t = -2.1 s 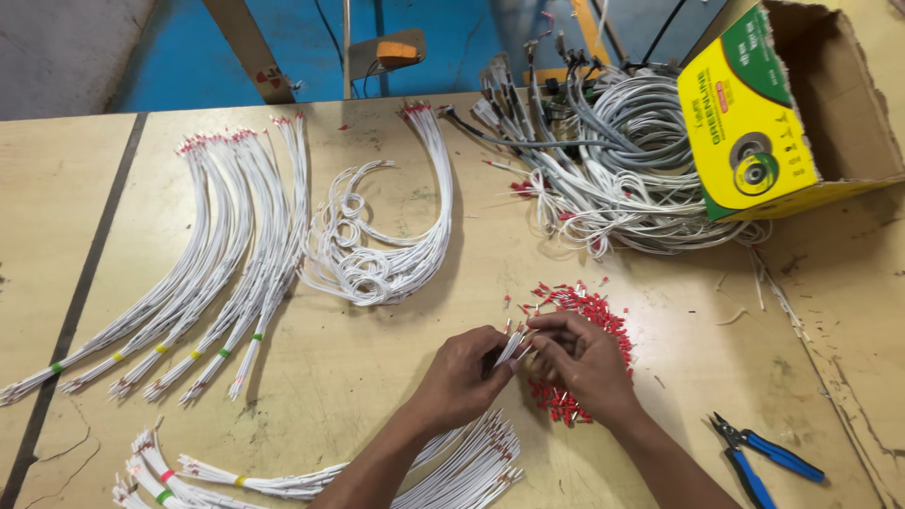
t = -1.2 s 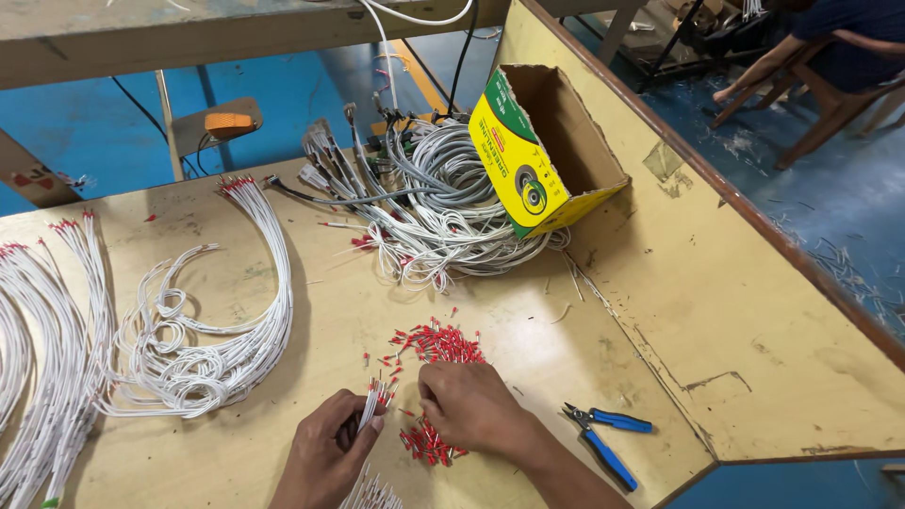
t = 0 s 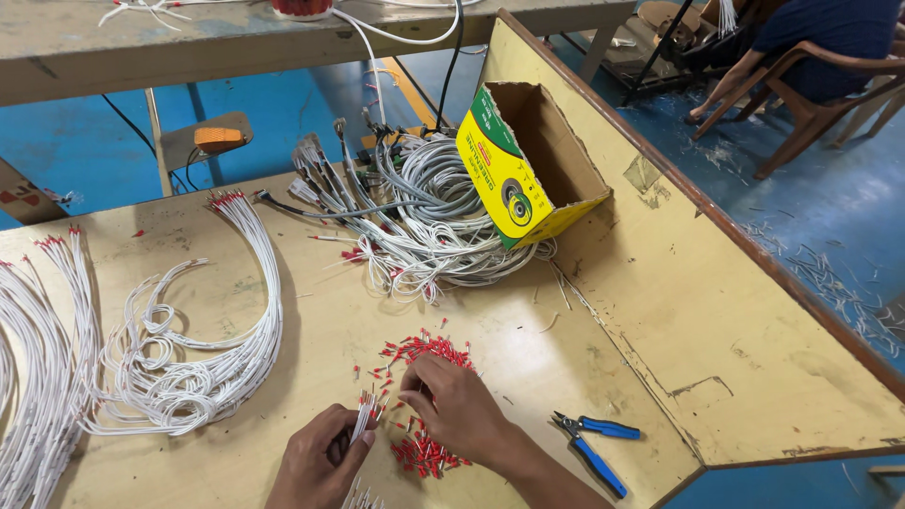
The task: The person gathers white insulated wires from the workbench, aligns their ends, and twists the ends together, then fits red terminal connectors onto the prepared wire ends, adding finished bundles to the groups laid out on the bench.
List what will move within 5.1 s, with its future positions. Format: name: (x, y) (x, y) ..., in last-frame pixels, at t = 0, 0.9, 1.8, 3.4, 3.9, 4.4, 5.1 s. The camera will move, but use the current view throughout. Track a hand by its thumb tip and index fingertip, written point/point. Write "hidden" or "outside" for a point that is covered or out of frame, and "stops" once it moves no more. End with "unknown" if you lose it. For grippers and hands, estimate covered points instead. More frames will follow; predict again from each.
right hand: (401, 397)/(412, 390) (399, 392)/(398, 385) (390, 404)/(388, 395) (370, 409)/(372, 406) (367, 411)/(370, 409) (366, 416)/(371, 414) (361, 430)/(368, 425)

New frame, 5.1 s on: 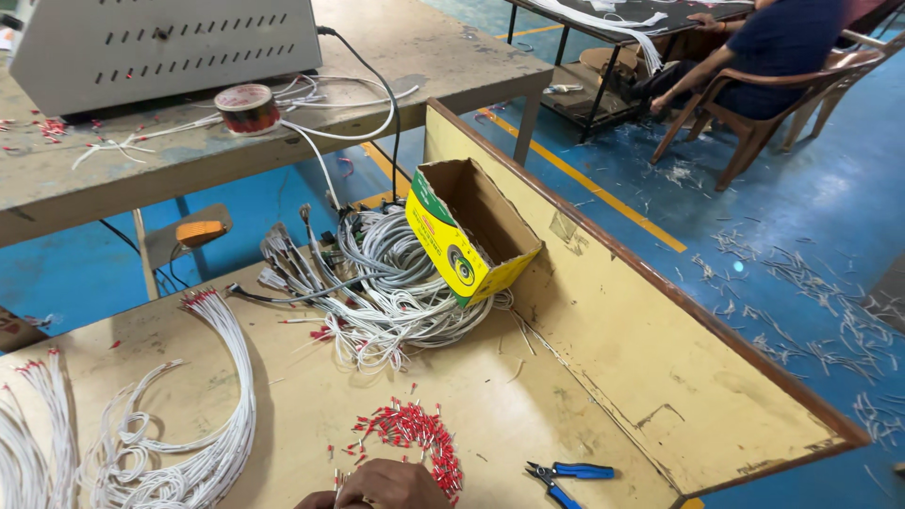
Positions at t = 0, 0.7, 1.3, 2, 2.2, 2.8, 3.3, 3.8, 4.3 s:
bundle of white wires: hidden (342, 496) (360, 491) stops
left hand: (356, 482)/(351, 470) (351, 482)/(347, 470) (367, 502)/(364, 491) (371, 504)/(369, 496) (370, 504)/(369, 496) (367, 506)/(366, 493) (366, 503)/(362, 494) stops
right hand: (344, 508)/(350, 502) (356, 502)/(355, 493) (399, 446)/(393, 444) (401, 444)/(394, 440) (402, 444)/(395, 440) (396, 458)/(389, 452) (401, 458)/(397, 443) (414, 496)/(418, 486) (399, 460)/(387, 450)

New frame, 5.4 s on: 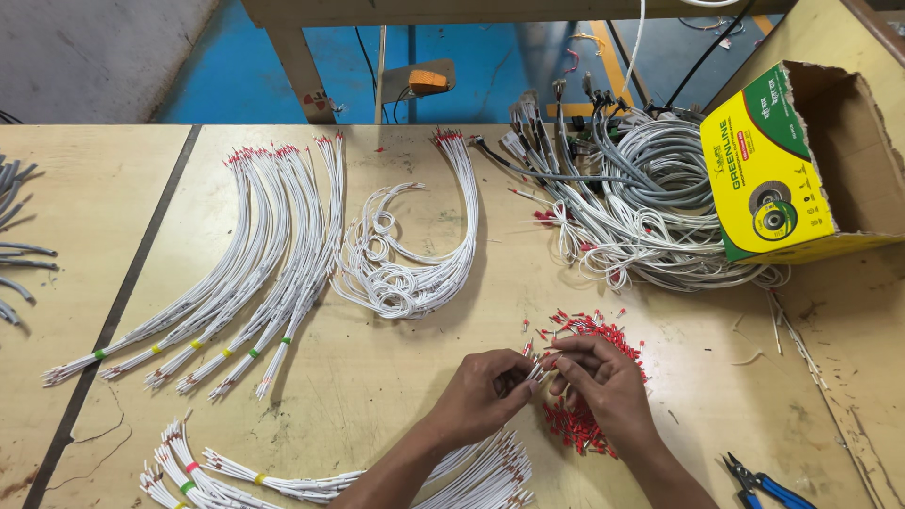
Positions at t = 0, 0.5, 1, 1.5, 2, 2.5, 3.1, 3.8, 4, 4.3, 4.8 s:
right hand: (563, 363)/(558, 350) (560, 366)/(552, 361) (568, 408)/(566, 393) (561, 409)/(561, 396) (558, 378)/(563, 374) (564, 359)/(554, 351) (563, 363)/(556, 352) (551, 376)/(557, 375) (541, 416)/(538, 397) stops

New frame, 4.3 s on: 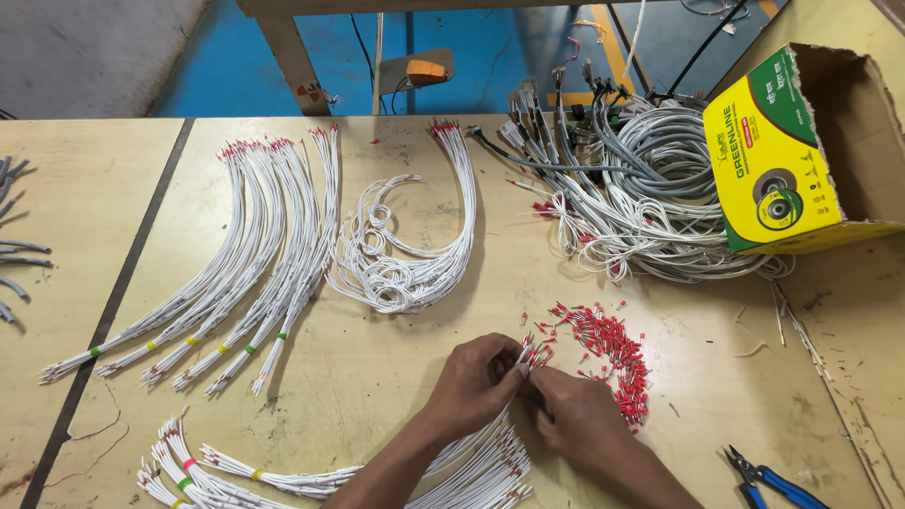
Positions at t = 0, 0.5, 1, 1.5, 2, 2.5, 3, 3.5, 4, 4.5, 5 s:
bundle of white wires: (526, 359) (526, 360) (526, 358) (528, 363) (525, 362) (525, 369) (500, 370) (497, 369) (497, 368) (499, 368) (516, 371)
left hand: (524, 367)/(519, 358) (524, 367)/(519, 358) (523, 368)/(519, 358) (525, 368)/(522, 358) (525, 369)/(523, 363) (515, 383)/(515, 373) (493, 381)/(490, 369) (493, 382)/(483, 373) (493, 383)/(484, 373) (494, 382)/(491, 369) (513, 385)/(509, 374)
right hand: (538, 406)/(535, 389) (535, 409)/(536, 389) (532, 419)/(538, 410) (555, 377)/(552, 370) (550, 368)/(538, 358) (568, 348)/(561, 341) (544, 356)/(540, 352) (537, 358)/(535, 356) (536, 361)/(534, 358) (534, 361)/(534, 356) (557, 349)/(553, 344)

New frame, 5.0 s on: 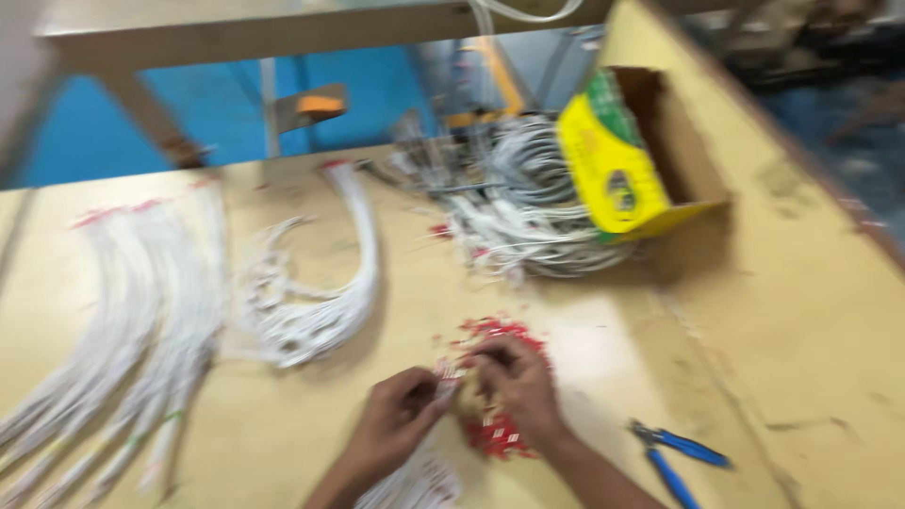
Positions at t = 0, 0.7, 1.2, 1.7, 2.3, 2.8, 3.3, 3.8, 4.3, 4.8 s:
left hand: (442, 406)/(436, 396) (451, 405)/(448, 393) (442, 408)/(438, 396) (424, 399)/(421, 389) (425, 395)/(422, 388) (424, 395)/(422, 389) (422, 398)/(422, 390) (421, 397)/(424, 389) (426, 399)/(425, 392) (437, 405)/(435, 395)
right hand: (477, 360)/(473, 356) (480, 366)/(475, 358) (457, 381)/(461, 373) (463, 422)/(468, 403) (464, 430)/(463, 415) (459, 428)/(454, 411) (449, 417)/(454, 405) (456, 381)/(448, 373) (456, 376)/(450, 372) (466, 367)/(462, 363)

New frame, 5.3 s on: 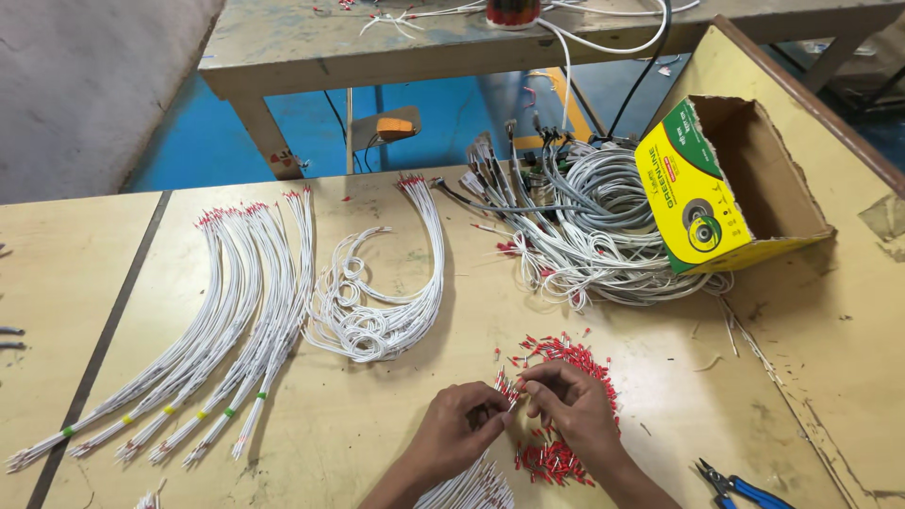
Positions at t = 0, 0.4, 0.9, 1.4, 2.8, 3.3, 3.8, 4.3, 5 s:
bundle of white wires: (508, 406) (507, 405) (506, 402) (494, 414) (479, 400) (487, 390) (459, 393) (458, 407) (458, 430)
left hand: (506, 419)/(503, 413) (506, 418)/(502, 413) (506, 418)/(504, 412) (491, 400)/(471, 399) (479, 417)/(465, 410) (475, 419)/(464, 412) (463, 408)/(447, 402) (460, 428)/(450, 430) (455, 464)/(447, 465)
right hand: (531, 387)/(525, 379) (529, 390)/(523, 383) (523, 397)/(520, 390) (542, 371)/(539, 359) (512, 382)/(510, 367) (508, 384)/(508, 370) (514, 378)/(509, 364) (504, 393)/(503, 370) (490, 446)/(490, 386)

